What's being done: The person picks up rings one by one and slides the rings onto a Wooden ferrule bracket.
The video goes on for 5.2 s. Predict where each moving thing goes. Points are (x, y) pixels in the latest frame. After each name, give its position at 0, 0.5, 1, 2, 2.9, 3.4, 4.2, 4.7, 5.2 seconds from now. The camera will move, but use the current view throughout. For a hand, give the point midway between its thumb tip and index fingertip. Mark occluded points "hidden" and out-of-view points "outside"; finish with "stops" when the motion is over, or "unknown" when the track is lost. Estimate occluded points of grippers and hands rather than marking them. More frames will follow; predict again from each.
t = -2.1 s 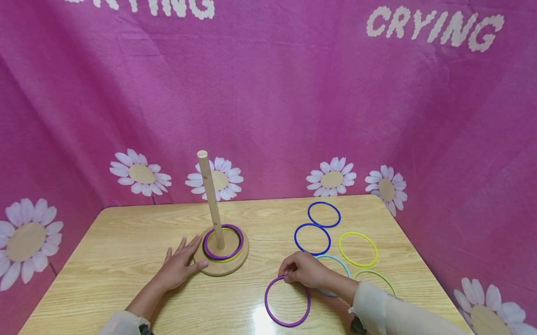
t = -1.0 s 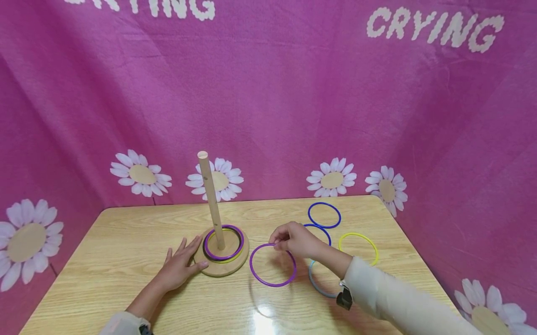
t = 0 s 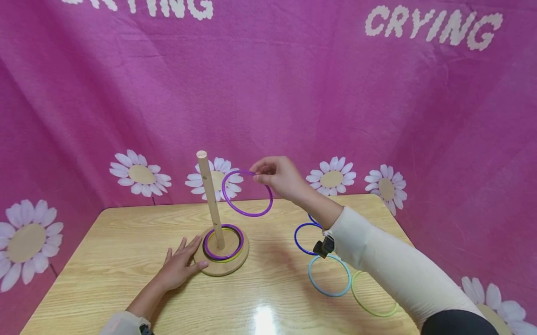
purple plastic ring: (248, 194) (227, 169) (216, 167) (221, 208) (224, 236) (224, 240) stops
right hand: (257, 176) (240, 153) (232, 153) (238, 192) (241, 220) (242, 225) (246, 225) (259, 219) (281, 212)

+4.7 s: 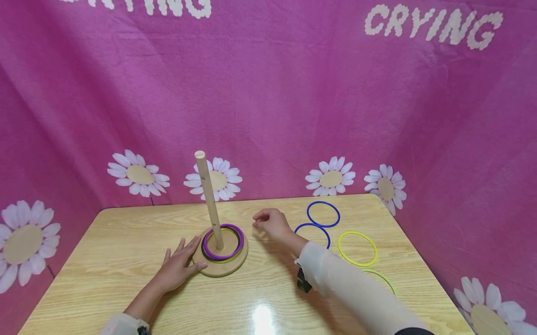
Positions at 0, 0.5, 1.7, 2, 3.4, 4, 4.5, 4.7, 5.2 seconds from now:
dark blue plastic ring: (323, 214) (323, 214) (323, 214) (323, 214) (324, 214) (323, 213) (320, 209) (316, 206) (300, 202)
right hand: (258, 220) (280, 212) (329, 203) (335, 206) (337, 209) (336, 207) (333, 202) (329, 199) (313, 193)

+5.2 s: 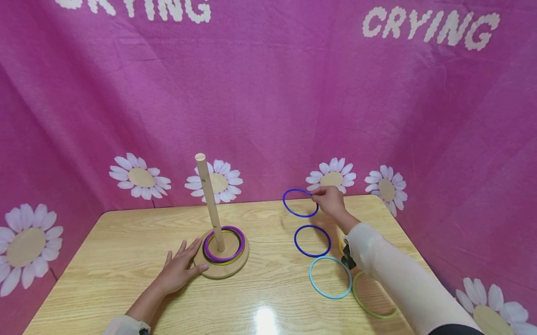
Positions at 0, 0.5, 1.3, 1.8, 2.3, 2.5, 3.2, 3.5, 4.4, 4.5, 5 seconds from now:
dark blue plastic ring: (300, 203) (282, 196) (245, 171) (215, 163) (210, 183) (212, 194) (221, 225) (223, 233) (224, 242) stops
right hand: (314, 194) (296, 187) (261, 161) (236, 150) (230, 168) (232, 178) (239, 209) (241, 219) (243, 227) stops

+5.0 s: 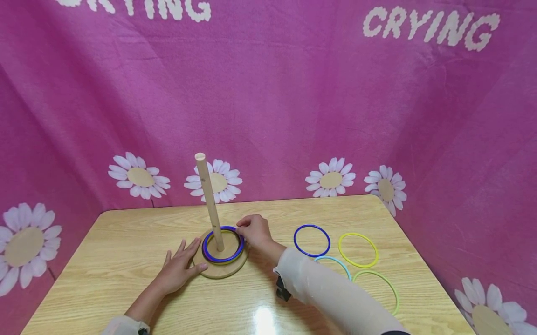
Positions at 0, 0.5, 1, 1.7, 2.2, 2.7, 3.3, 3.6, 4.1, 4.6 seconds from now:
right hand: (242, 226) (247, 223) (261, 221) (291, 221) (309, 220) (312, 223) (313, 224) (313, 224) (313, 224) (311, 219)

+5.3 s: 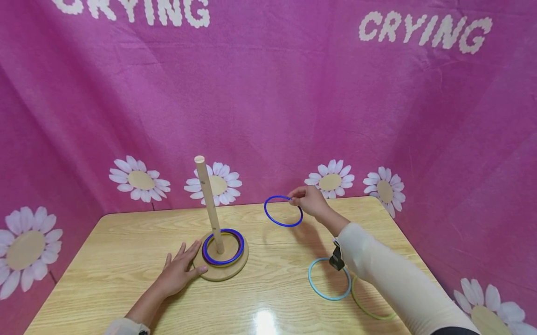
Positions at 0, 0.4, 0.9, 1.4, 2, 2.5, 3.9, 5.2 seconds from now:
dark blue plastic ring: (284, 211) (266, 191) (246, 165) (216, 162) (213, 194) (220, 219) (223, 245) (224, 246)
right hand: (292, 199) (277, 179) (257, 154) (232, 150) (229, 179) (236, 202) (241, 228) (294, 236)

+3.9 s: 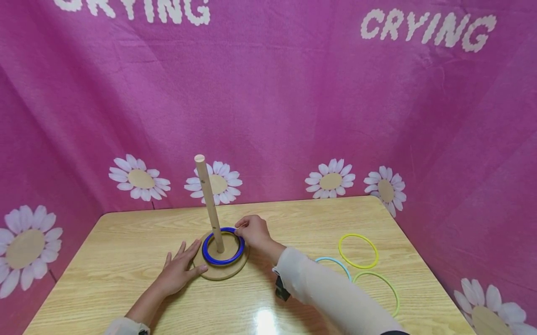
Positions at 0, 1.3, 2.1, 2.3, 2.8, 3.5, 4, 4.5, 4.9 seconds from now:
light blue plastic ring: (330, 277) (330, 277) (330, 277) (329, 279) (319, 278) (302, 249) (289, 217) (267, 185) (246, 169)
right hand: (241, 227) (295, 236) (317, 254) (318, 254) (318, 254) (307, 228) (296, 199) (277, 170) (258, 154)

